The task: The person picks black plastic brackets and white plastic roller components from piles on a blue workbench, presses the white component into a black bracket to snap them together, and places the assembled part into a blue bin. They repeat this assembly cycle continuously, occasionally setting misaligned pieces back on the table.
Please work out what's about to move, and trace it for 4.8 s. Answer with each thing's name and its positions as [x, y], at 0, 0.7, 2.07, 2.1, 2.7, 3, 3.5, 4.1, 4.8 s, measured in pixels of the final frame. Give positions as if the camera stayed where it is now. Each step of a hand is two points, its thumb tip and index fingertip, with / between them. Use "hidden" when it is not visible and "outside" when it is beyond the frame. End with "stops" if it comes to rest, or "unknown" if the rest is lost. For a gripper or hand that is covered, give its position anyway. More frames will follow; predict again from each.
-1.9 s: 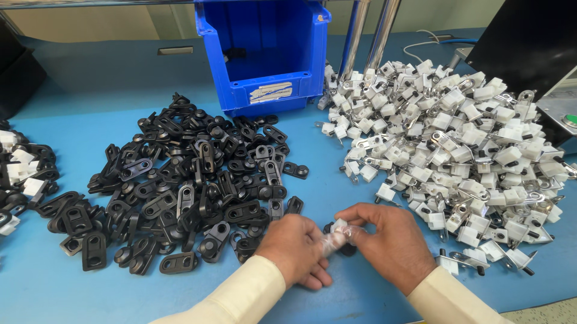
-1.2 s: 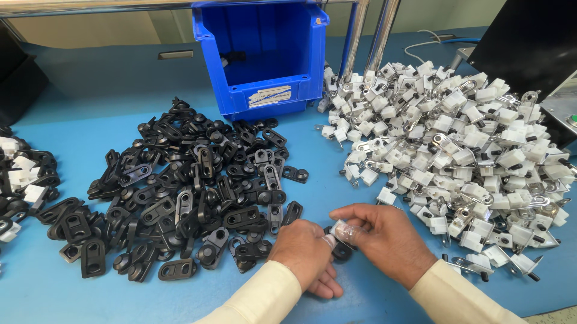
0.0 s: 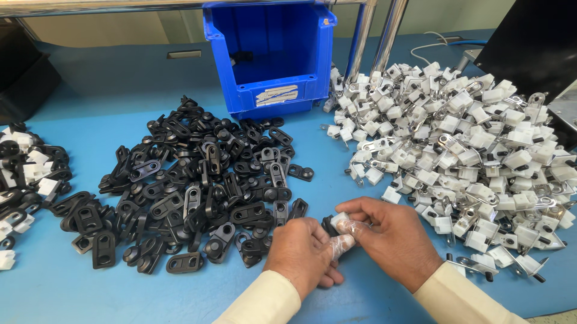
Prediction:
black plastic bracket: [332, 229] [338, 241] [325, 226] [325, 226] [334, 227] [334, 237] [331, 227] [337, 222] [346, 221]
white roller component with metal plate: [342, 222] [344, 228] [331, 222] [331, 221] [333, 228] [333, 235] [329, 228] [336, 221] [350, 225]
left hand: [346, 241]/[329, 251] [328, 226]/[334, 234] [336, 242]/[330, 211] [334, 241]/[329, 210] [340, 245]/[335, 210] [338, 247]/[338, 214] [339, 239]/[331, 215] [346, 229]/[339, 210] [355, 227]/[348, 217]
right hand: [346, 228]/[340, 211] [346, 229]/[342, 211] [352, 211]/[345, 221] [355, 210]/[346, 221] [346, 228]/[343, 236] [345, 228]/[343, 238] [353, 243]/[349, 237] [356, 222]/[349, 235] [366, 215]/[362, 220]

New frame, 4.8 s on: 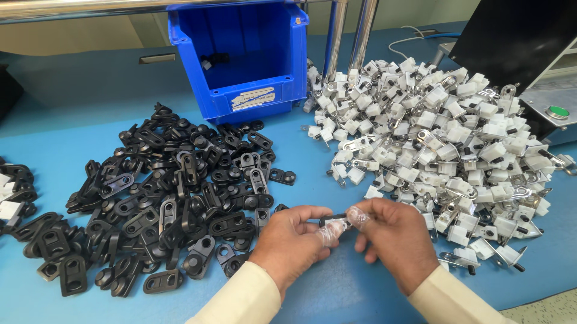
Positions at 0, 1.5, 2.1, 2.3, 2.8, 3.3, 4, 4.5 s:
black plastic bracket: [332, 222] [327, 208] [338, 224] [336, 229] [333, 230] [332, 226] [336, 234] [325, 255]
white roller component with metal plate: [335, 226] [327, 211] [338, 227] [335, 231] [333, 231] [332, 228] [336, 231] [324, 246]
left hand: [340, 229]/[333, 218] [329, 215]/[333, 222] [338, 237]/[336, 234] [337, 239]/[336, 238] [335, 235]/[337, 243] [334, 231]/[335, 239] [343, 255]/[328, 231] [295, 250]/[286, 225]
right hand: [351, 215]/[348, 220] [346, 217]/[331, 219] [349, 207]/[343, 219] [350, 210]/[345, 224] [343, 214]/[342, 230] [351, 230]/[339, 222] [355, 227]/[345, 216] [327, 230]/[321, 230]

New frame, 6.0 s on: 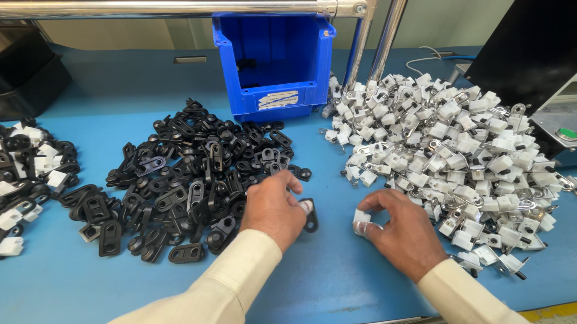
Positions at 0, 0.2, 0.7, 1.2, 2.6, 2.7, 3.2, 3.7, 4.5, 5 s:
black plastic bracket: [308, 215] [321, 232] [335, 243] [333, 246] [331, 242] [331, 243] [325, 230] [326, 222] [328, 237] [325, 235]
white roller component with metal plate: [362, 220] [362, 227] [356, 225] [340, 231] [331, 223] [331, 223] [328, 219] [334, 215] [324, 231] [322, 230]
left hand: [307, 208]/[297, 197] [320, 222]/[311, 217] [327, 232]/[318, 232] [326, 238]/[314, 246] [339, 238]/[318, 252] [332, 236]/[318, 251] [312, 225]/[319, 227] [328, 231]/[325, 205] [326, 246]/[323, 218] [328, 246]/[324, 220]
right hand: [358, 226]/[363, 208] [355, 233]/[360, 209] [356, 233]/[358, 219] [342, 242]/[345, 220] [341, 233]/[326, 215] [338, 232]/[326, 215] [337, 225]/[325, 202] [336, 219]/[335, 203] [331, 232]/[334, 239] [343, 238]/[335, 225]

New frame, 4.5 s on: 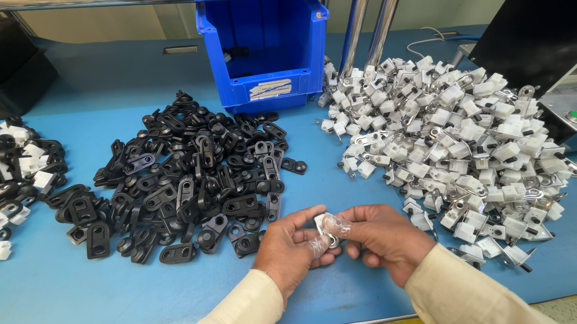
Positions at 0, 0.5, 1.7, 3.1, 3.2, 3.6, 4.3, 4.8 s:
black plastic bracket: [327, 229] [325, 228] [319, 219] [328, 203] [328, 207] [338, 215] [344, 217] [348, 214]
white roller component with metal plate: [324, 224] [321, 223] [317, 218] [331, 205] [330, 209] [339, 218] stops
left hand: [326, 239]/[323, 210] [328, 239]/[324, 213] [326, 226]/[315, 213] [323, 209]/[328, 211] [323, 210]/[329, 213] [340, 222]/[336, 224] [347, 223]/[342, 226] [348, 220]/[346, 225]
right hand: [331, 225]/[334, 232] [343, 231]/[335, 218] [341, 214]/[333, 231] [344, 206]/[332, 213] [350, 206]/[334, 217] [349, 199]/[344, 215] [369, 201]/[359, 215] [364, 230]/[357, 218]

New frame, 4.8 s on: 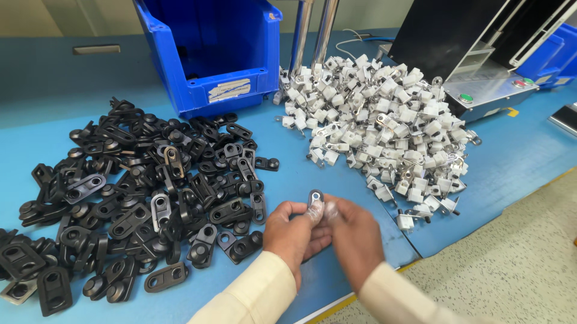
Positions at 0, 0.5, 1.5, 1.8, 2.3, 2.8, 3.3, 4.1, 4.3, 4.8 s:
black plastic bracket: [316, 201] [324, 203] [300, 207] [302, 228] [208, 47] stops
white roller component with metal plate: [316, 202] [321, 206] [301, 202] [300, 220] [206, 44] hidden hidden hidden hidden hidden
black plastic bracket: [258, 208] [258, 208] [258, 208] [258, 208] [258, 208] [257, 204] [257, 200] [309, 223] [315, 220] [313, 224]
white roller component with metal plate: hidden hidden hidden hidden [316, 149] [313, 186] [301, 221] [317, 205] [320, 196] [311, 213]
left hand: [318, 206]/[316, 211] [322, 207]/[323, 210] [296, 217]/[292, 203] [278, 220]/[273, 207] [239, 227]/[235, 221] [253, 213]/[247, 195] [250, 212]/[249, 191] [298, 216]/[285, 218] [303, 214]/[293, 216] [294, 222]/[294, 231]
right hand: [332, 212]/[322, 203] [354, 219]/[354, 201] [313, 193]/[303, 198] [298, 201]/[293, 207] [311, 151]/[307, 142] [306, 193]/[299, 176] [298, 233]/[292, 207] [317, 210]/[317, 193] [320, 204]/[317, 193] [317, 221]/[312, 198]

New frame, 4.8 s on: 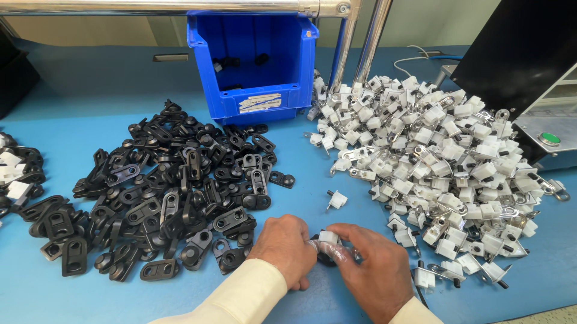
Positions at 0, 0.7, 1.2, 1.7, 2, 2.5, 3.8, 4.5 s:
black plastic bracket: [323, 254] [326, 254] [321, 249] [317, 246] [313, 236] [312, 245] [317, 234] [316, 236]
white roller component with metal plate: [328, 239] [325, 239] [323, 230] [320, 231] [321, 230] [321, 231] [327, 229] [327, 232]
left hand: [308, 246]/[307, 254] [315, 235]/[308, 248] [325, 248]/[309, 261] [300, 235]/[305, 240] [326, 245]/[304, 260] [306, 233]/[311, 241] [323, 250]/[318, 215] [318, 249]/[314, 219]
right hand: [334, 250]/[333, 223] [329, 245]/[326, 227] [328, 238]/[319, 218] [325, 237]/[316, 217] [332, 237]/[319, 213] [322, 236]/[318, 216] [327, 228]/[325, 224] [328, 228]/[325, 229]

